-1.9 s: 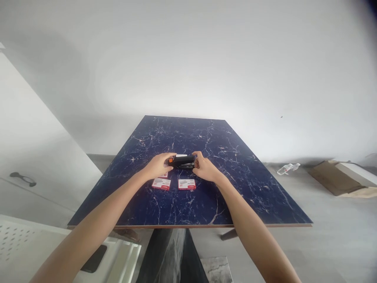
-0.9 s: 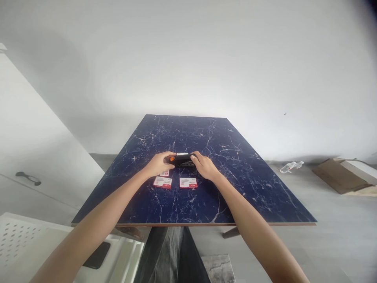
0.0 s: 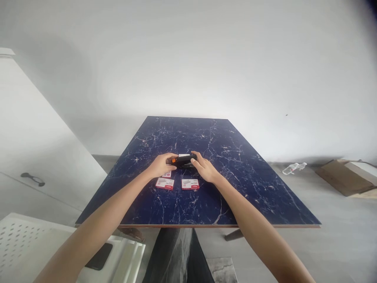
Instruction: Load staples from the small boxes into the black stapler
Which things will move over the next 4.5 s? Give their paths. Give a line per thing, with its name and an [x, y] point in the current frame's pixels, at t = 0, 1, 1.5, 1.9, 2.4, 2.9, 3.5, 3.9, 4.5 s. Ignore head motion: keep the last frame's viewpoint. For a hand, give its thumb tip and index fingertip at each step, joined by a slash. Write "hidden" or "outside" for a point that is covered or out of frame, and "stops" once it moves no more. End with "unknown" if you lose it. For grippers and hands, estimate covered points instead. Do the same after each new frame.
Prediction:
black stapler with orange button: [183, 160] [188, 162] [189, 160] stops
red and white staple box: [190, 184] [190, 184] [190, 184] [190, 184] [189, 184] [187, 189] [183, 194] [186, 164] [183, 168]
red and white staple box: [165, 183] [165, 183] [165, 183] [165, 183] [167, 183] [181, 165] [184, 168] hidden hidden
red and white staple box: [167, 174] [172, 167] [176, 165] [181, 168] [182, 169] [182, 169] hidden hidden hidden
left hand: [176, 168]/[179, 157] [179, 177]/[183, 163] [177, 172]/[180, 158] [183, 176]/[185, 159] [162, 189]/[171, 174] [184, 169]/[185, 161] [186, 177]/[186, 159] [188, 178]/[183, 152] [185, 179]/[184, 159]
right hand: [193, 159]/[191, 152] [192, 158]/[193, 148] [189, 175]/[192, 180] [193, 167]/[189, 167] [197, 184]/[194, 183] [198, 192]/[193, 186] [191, 205]/[182, 186] [189, 172]/[186, 155] [191, 167]/[190, 152]

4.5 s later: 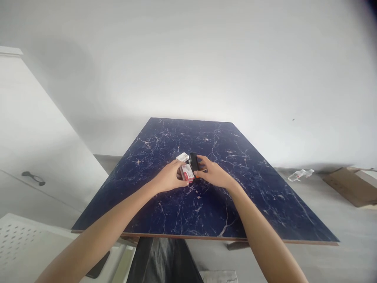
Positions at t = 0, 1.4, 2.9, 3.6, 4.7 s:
black stapler with orange button: [195, 164] [198, 170] [200, 169] [257, 162] [279, 166]
red and white staple box: [187, 172] [189, 172] [190, 173] [245, 166] [255, 167]
red and white staple box: hidden [189, 180] hidden hidden [254, 172]
red and white staple box: hidden [189, 183] hidden hidden [255, 175]
small white staple box: [183, 157] [185, 157] [190, 162] [240, 158] [247, 157]
left hand: [189, 184]/[188, 164] [188, 173]/[189, 159] [190, 185]/[191, 155] [246, 179]/[240, 150] [202, 156]/[200, 159]
right hand: [196, 172]/[195, 156] [196, 176]/[197, 157] [196, 177]/[198, 156] [250, 166]/[249, 152] [208, 157]/[203, 156]

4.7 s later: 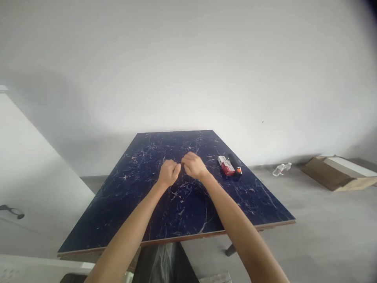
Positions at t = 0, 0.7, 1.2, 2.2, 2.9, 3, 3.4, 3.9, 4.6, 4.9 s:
black stapler with orange button: [235, 164] [235, 164] [235, 164] [235, 164] [235, 164] [229, 161] [225, 161] [183, 159] [142, 168] [146, 170]
red and white staple box: [228, 167] [228, 167] [228, 167] [228, 167] [228, 167] [228, 167] [220, 167] [183, 164] [139, 166] [142, 166]
small white staple box: [222, 160] [222, 160] [222, 160] [222, 160] [222, 160] [222, 160] [218, 160] [182, 157] [145, 161] [147, 161]
left hand: [181, 164]/[181, 167] [178, 174]/[174, 182] [179, 174]/[175, 182] [179, 170]/[178, 162] [174, 169]/[173, 165] [174, 168]/[174, 164] [153, 163]/[154, 160] [139, 163]/[140, 160] [137, 164]/[140, 165] [137, 164]/[137, 161]
right hand: [187, 164]/[183, 164] [183, 176]/[183, 179] [183, 176]/[183, 179] [183, 172]/[178, 164] [225, 156]/[229, 150] [235, 159]/[240, 155] [229, 163]/[231, 161] [190, 161]/[193, 159] [155, 169]/[155, 158] [153, 171]/[154, 164]

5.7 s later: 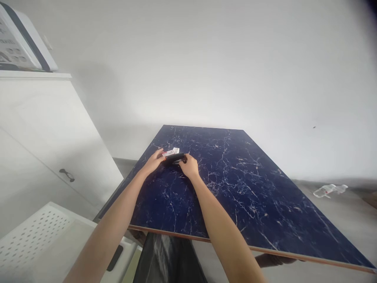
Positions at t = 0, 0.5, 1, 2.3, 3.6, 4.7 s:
red and white staple box: [168, 153] [168, 152] [167, 152] [175, 151] [177, 153] [179, 153]
left hand: [164, 156]/[165, 149] [165, 157]/[165, 149] [164, 155]/[163, 150] [168, 154]/[168, 149] [172, 155]/[170, 152] [175, 155]/[172, 154]
right hand: [182, 161]/[181, 158] [187, 162]/[182, 156] [195, 161]/[189, 159] [190, 148]/[189, 147] [189, 147]/[190, 147] [189, 147]/[187, 149]

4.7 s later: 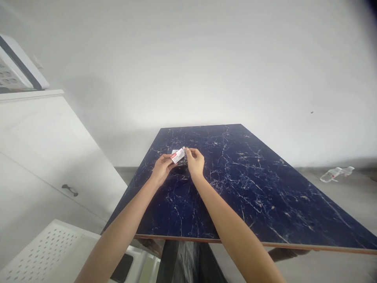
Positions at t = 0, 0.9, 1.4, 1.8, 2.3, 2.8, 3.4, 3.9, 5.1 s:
left hand: [174, 158]/[171, 157] [170, 155]/[167, 156] [171, 157]/[168, 156] [169, 156]/[166, 155] [169, 157]/[166, 155] [168, 156]/[165, 155] [170, 157]/[167, 156] [169, 155]/[167, 154] [168, 155]/[165, 151]
right hand: [187, 149]/[186, 151] [184, 152]/[185, 151] [183, 154]/[183, 150] [184, 152]/[182, 149] [185, 151]/[184, 149] [185, 151]/[181, 148] [184, 153]/[184, 149] [185, 151]/[182, 148] [178, 154]/[176, 149]

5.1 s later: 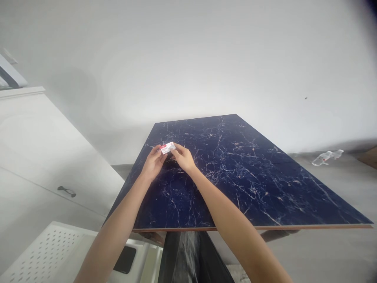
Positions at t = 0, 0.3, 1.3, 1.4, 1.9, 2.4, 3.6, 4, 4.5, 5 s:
red and white staple box: [167, 148] [157, 148] [170, 170] stops
red and white staple box: hidden hidden hidden hidden hidden hidden [164, 151] [164, 152] [152, 165] [150, 176]
left hand: [161, 150]/[159, 146] [152, 148]/[150, 149] [157, 158]/[163, 154] [157, 159]/[163, 154] [157, 158]/[162, 154] [157, 161]/[165, 156] [161, 153]/[162, 151] [162, 153]/[166, 150] [150, 156]/[154, 152] [156, 164]/[160, 158]
right hand: [172, 148]/[170, 143] [191, 143]/[187, 143] [185, 155]/[180, 150] [183, 156]/[178, 150] [176, 160]/[173, 147] [175, 159]/[174, 150] [176, 159]/[176, 151] [176, 159]/[175, 151] [182, 156]/[181, 148] [180, 148]/[170, 141]

